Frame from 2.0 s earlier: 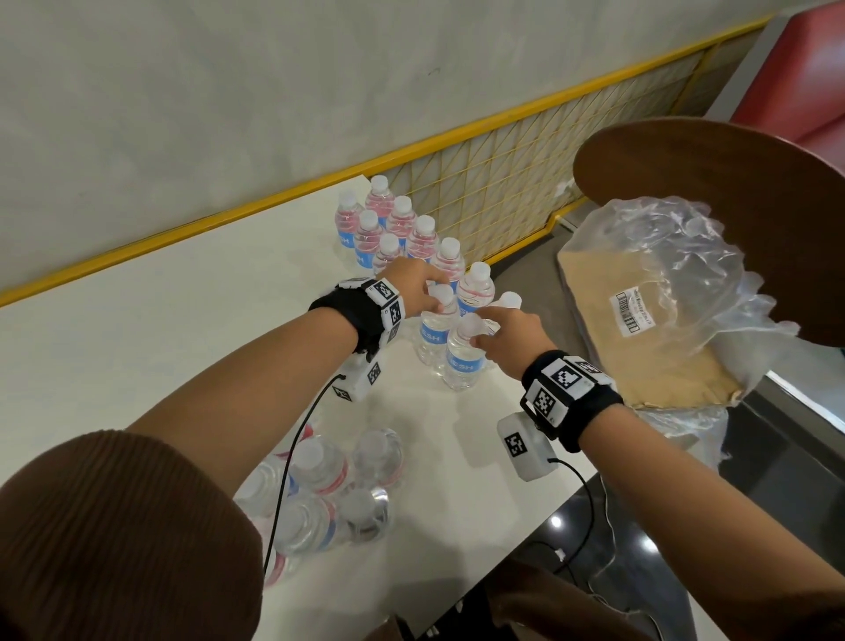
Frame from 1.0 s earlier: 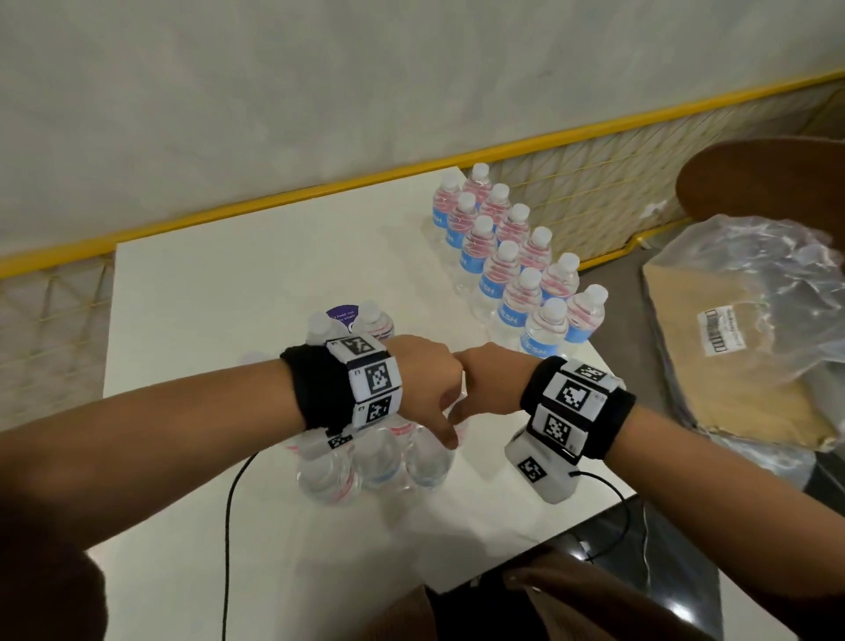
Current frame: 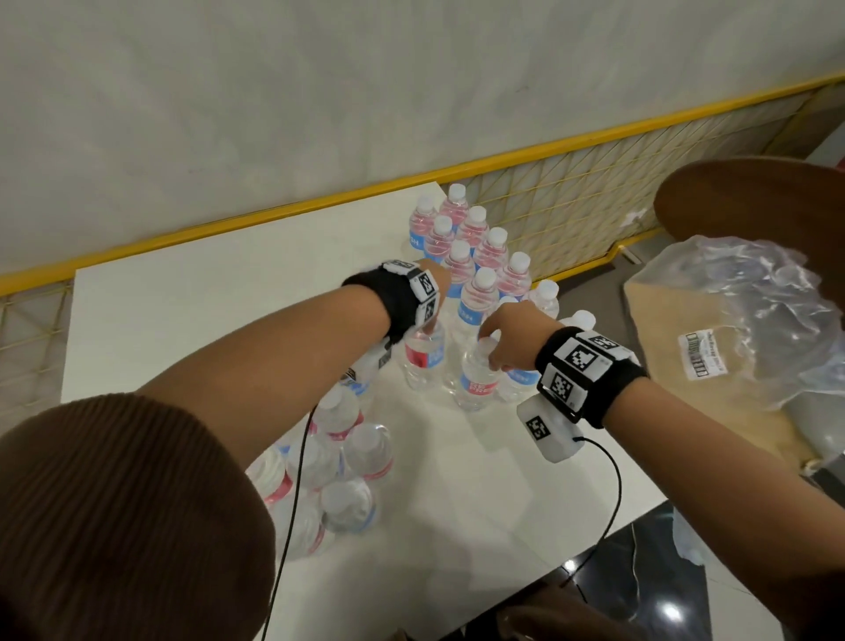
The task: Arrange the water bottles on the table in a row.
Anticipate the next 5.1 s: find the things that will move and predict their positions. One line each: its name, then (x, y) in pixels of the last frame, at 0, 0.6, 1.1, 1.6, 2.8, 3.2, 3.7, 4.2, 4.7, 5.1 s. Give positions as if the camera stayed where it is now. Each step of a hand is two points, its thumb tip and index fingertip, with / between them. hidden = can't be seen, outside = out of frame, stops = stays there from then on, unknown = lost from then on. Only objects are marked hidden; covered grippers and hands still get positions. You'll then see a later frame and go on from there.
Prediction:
small clear water bottle: (424, 352) (389, 279) (382, 265) (388, 260) (386, 248) (386, 249) (390, 245) stops
small clear water bottle: (479, 373) (423, 316) (407, 282) (413, 283) (411, 270) (411, 271) (411, 269) (410, 268) (408, 267) (406, 262)
left hand: (423, 336)/(425, 300) (396, 266)/(381, 251) (385, 245)/(390, 227) (387, 244)/(391, 221) (387, 234)/(388, 221) (387, 232)/(398, 216) (397, 225)/(399, 218) (391, 227)/(401, 211) (393, 223)/(397, 218) (395, 223)/(399, 210)
right hand: (494, 360)/(481, 340) (428, 289)/(426, 282) (412, 256)/(407, 242) (402, 260)/(408, 240) (416, 242)/(409, 231) (413, 238)/(410, 230) (411, 239)/(416, 233) (414, 238)/(413, 234) (409, 241)/(414, 235) (418, 236)/(417, 238)

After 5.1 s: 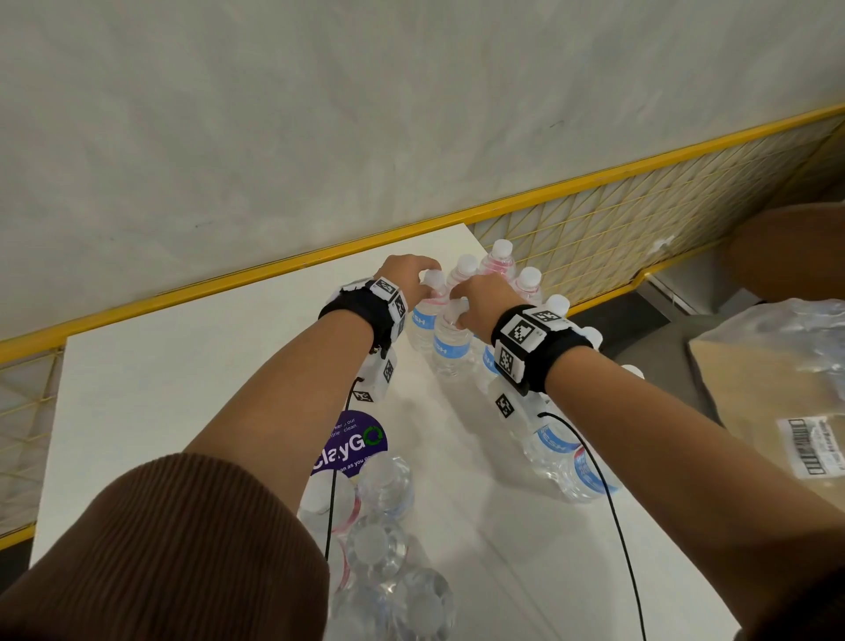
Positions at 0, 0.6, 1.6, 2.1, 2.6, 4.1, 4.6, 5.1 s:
small clear water bottle: (426, 311) (424, 306) (450, 327) (425, 291) stops
small clear water bottle: (452, 340) (449, 334) (501, 361) (453, 328) stops
small clear water bottle: (422, 604) (422, 604) (422, 604) (422, 604) (416, 617) (448, 415) (458, 395) (462, 375)
small clear water bottle: (384, 485) (384, 485) (384, 485) (391, 496) (522, 501) (503, 449) (504, 433) (500, 413)
left hand: (434, 289)/(438, 272) (432, 286)/(436, 275) (457, 305)/(460, 299) (420, 376)/(418, 355) outside/(451, 575) (469, 396)/(448, 380) (464, 374)/(468, 367) (471, 352)/(475, 327)
right hand: (464, 308)/(467, 315) (455, 304)/(453, 303) (507, 360)/(491, 339) (391, 504)/(366, 467) (528, 483)/(517, 453) (509, 424)/(513, 399) (516, 404)/(511, 382) (507, 386)/(501, 360)

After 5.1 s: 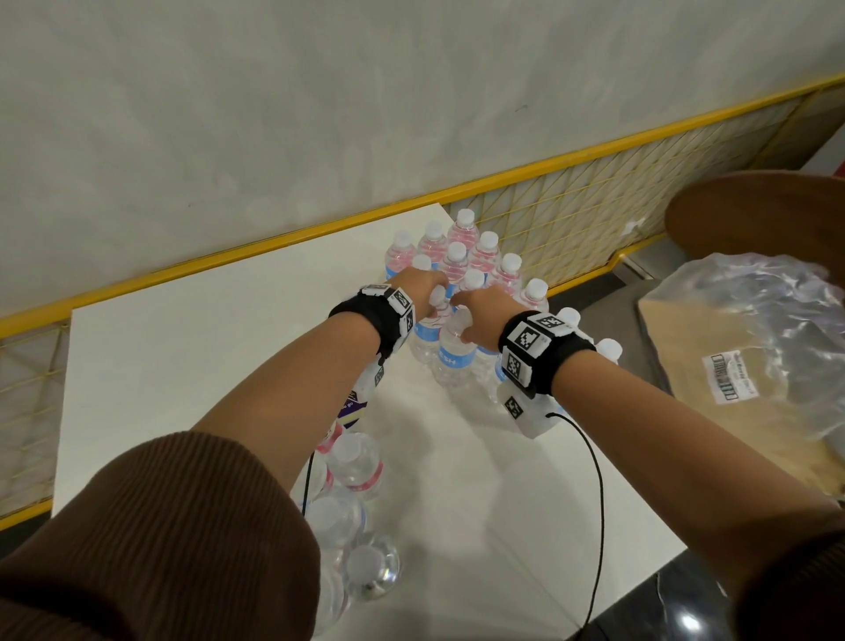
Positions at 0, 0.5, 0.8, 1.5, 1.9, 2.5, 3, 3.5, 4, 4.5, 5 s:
small clear water bottle: (355, 463) (355, 463) (355, 463) (348, 460) (369, 458) (467, 421) (477, 413) (483, 399) stops
small clear water bottle: (371, 564) (371, 564) (371, 564) (371, 563) (384, 557) (504, 441) (515, 435) (519, 433) (524, 434) (526, 432) (513, 422)
left hand: (435, 302)/(439, 283) (438, 302)/(447, 291) (437, 303)/(447, 292) (376, 477)/(383, 440) (374, 467)/(394, 427) (463, 410)/(490, 393) (485, 406)/(497, 380) (489, 395)/(502, 361) (488, 387)/(498, 366) (485, 381)/(508, 362) (484, 377)/(502, 356)
right hand: (464, 327)/(461, 308) (466, 322)/(469, 312) (465, 324)/(468, 315) (359, 573)/(336, 524) (383, 562)/(360, 543) (509, 442)/(496, 407) (533, 435)/(525, 406) (535, 428)/(529, 406) (555, 424)/(524, 399) (546, 419)/(525, 395) (531, 404)/(514, 382)

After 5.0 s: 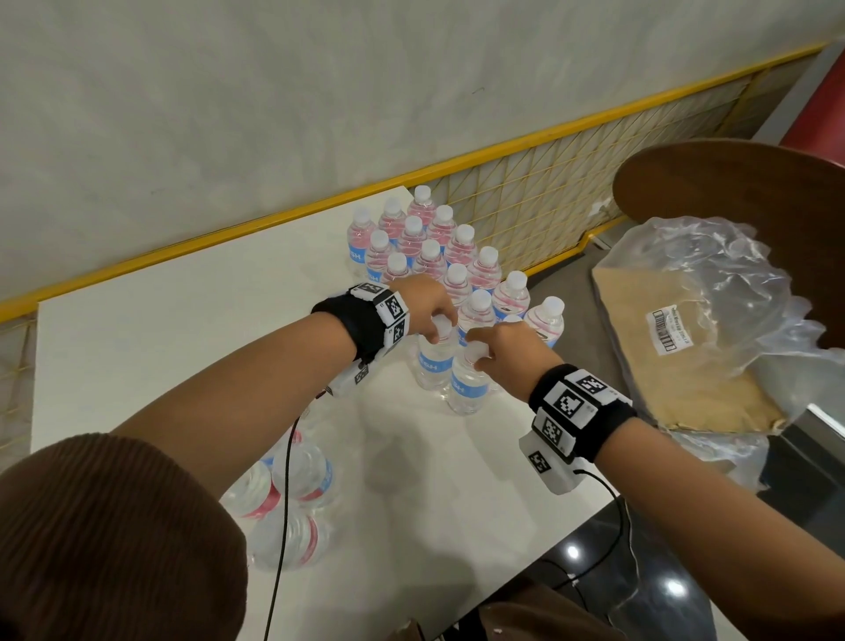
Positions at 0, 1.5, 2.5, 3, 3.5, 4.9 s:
small clear water bottle: hidden hidden (295, 388) (329, 344) (327, 273) (324, 265)
small clear water bottle: (304, 473) (304, 473) (315, 468) (364, 365) (361, 316) (352, 285)
left hand: (437, 336)/(455, 317) (410, 372)/(403, 354) (286, 371)/(283, 360) (328, 311)/(311, 305) (335, 242)/(315, 244) (331, 237)/(330, 228)
right hand: (480, 357)/(466, 340) (472, 389)/(478, 373) (310, 461)/(288, 439) (365, 342)/(346, 334) (355, 306)/(346, 286) (357, 256)/(355, 260)

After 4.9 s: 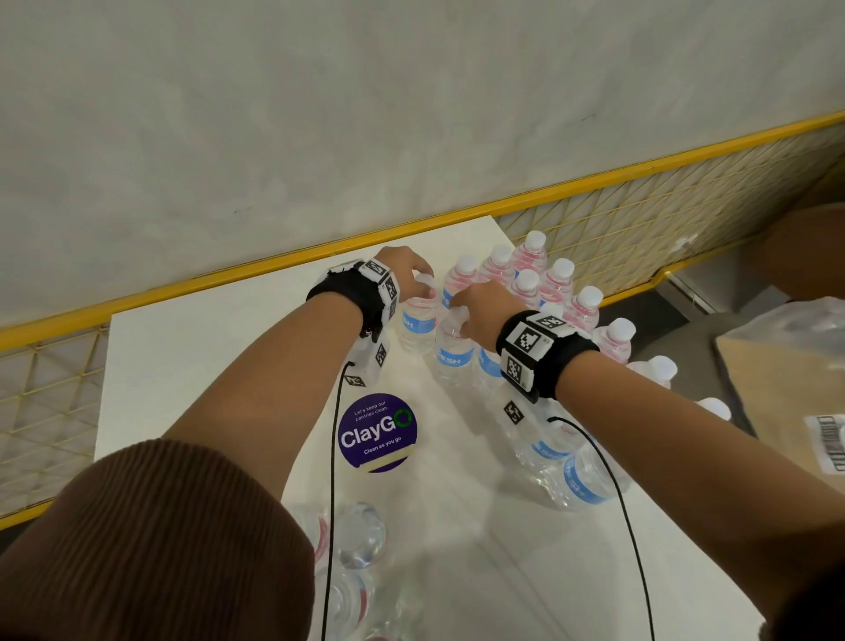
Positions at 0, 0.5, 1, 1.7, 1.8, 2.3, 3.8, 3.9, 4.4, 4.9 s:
small clear water bottle: (419, 316) (421, 307) (424, 303) (423, 301) stops
small clear water bottle: (454, 348) (450, 342) (446, 336) (445, 335) (443, 335) (441, 331) (442, 309) stops
small clear water bottle: (357, 534) (357, 534) (357, 534) (357, 534) (357, 534) (357, 534) (450, 418) (454, 401) (457, 381) (462, 371)
small clear water bottle: outside outside outside outside outside outside (485, 436) (485, 423) (485, 406) (487, 407)
left hand: (436, 289)/(431, 275) (436, 285)/(433, 270) (440, 286)/(437, 270) (435, 284)/(433, 273) (435, 284)/(432, 273) (430, 298)/(405, 271) (468, 407)/(456, 383) (470, 392)/(466, 360) (470, 375)/(468, 349) (469, 363)/(468, 339)
right hand: (466, 316)/(468, 325) (457, 318)/(462, 315) (452, 312)/(452, 308) (456, 307)/(451, 300) (455, 307)/(450, 299) (460, 323)/(452, 301) (511, 427)/(488, 414) (510, 415)/(489, 399) (503, 392)/(490, 375) (522, 403)/(509, 365)

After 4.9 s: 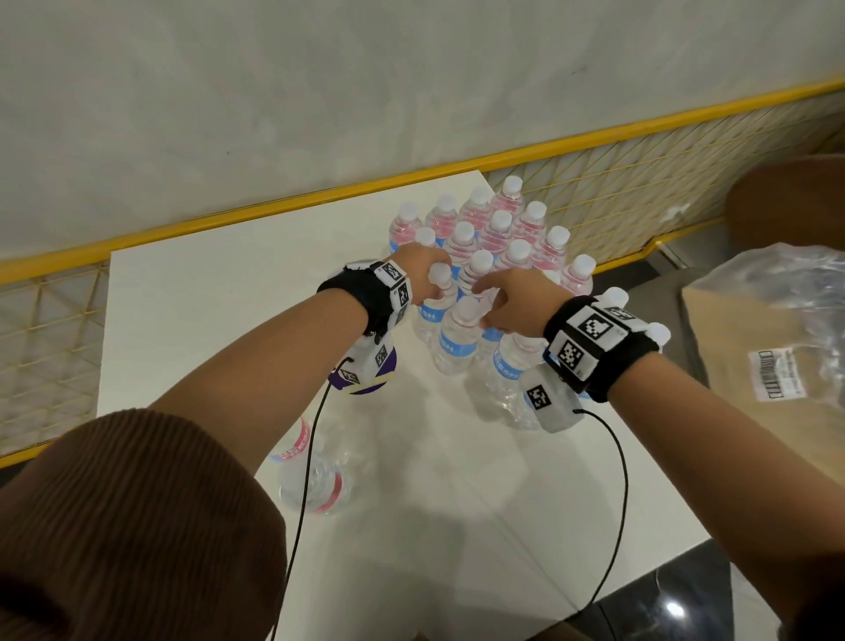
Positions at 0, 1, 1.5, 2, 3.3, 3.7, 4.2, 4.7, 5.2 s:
small clear water bottle: (291, 440) (291, 440) (280, 429) (358, 410) (465, 376) stops
small clear water bottle: (313, 485) (313, 485) (310, 483) (395, 459) (505, 413) (504, 410) (502, 409) (503, 402) (508, 409)
left hand: (441, 290)/(442, 271) (420, 304)/(422, 265) (300, 425)/(295, 396) (360, 422)/(371, 388) (478, 400)/(481, 352) (468, 411)/(473, 344) (475, 407)/(461, 356) stops
right hand: (484, 321)/(476, 291) (459, 319)/(443, 291) (272, 521)/(262, 463) (391, 465)/(375, 443) (517, 413)/(515, 374) (507, 432)/(515, 375) (515, 432)/(534, 414) (540, 410)/(517, 427) (531, 399)/(544, 398)

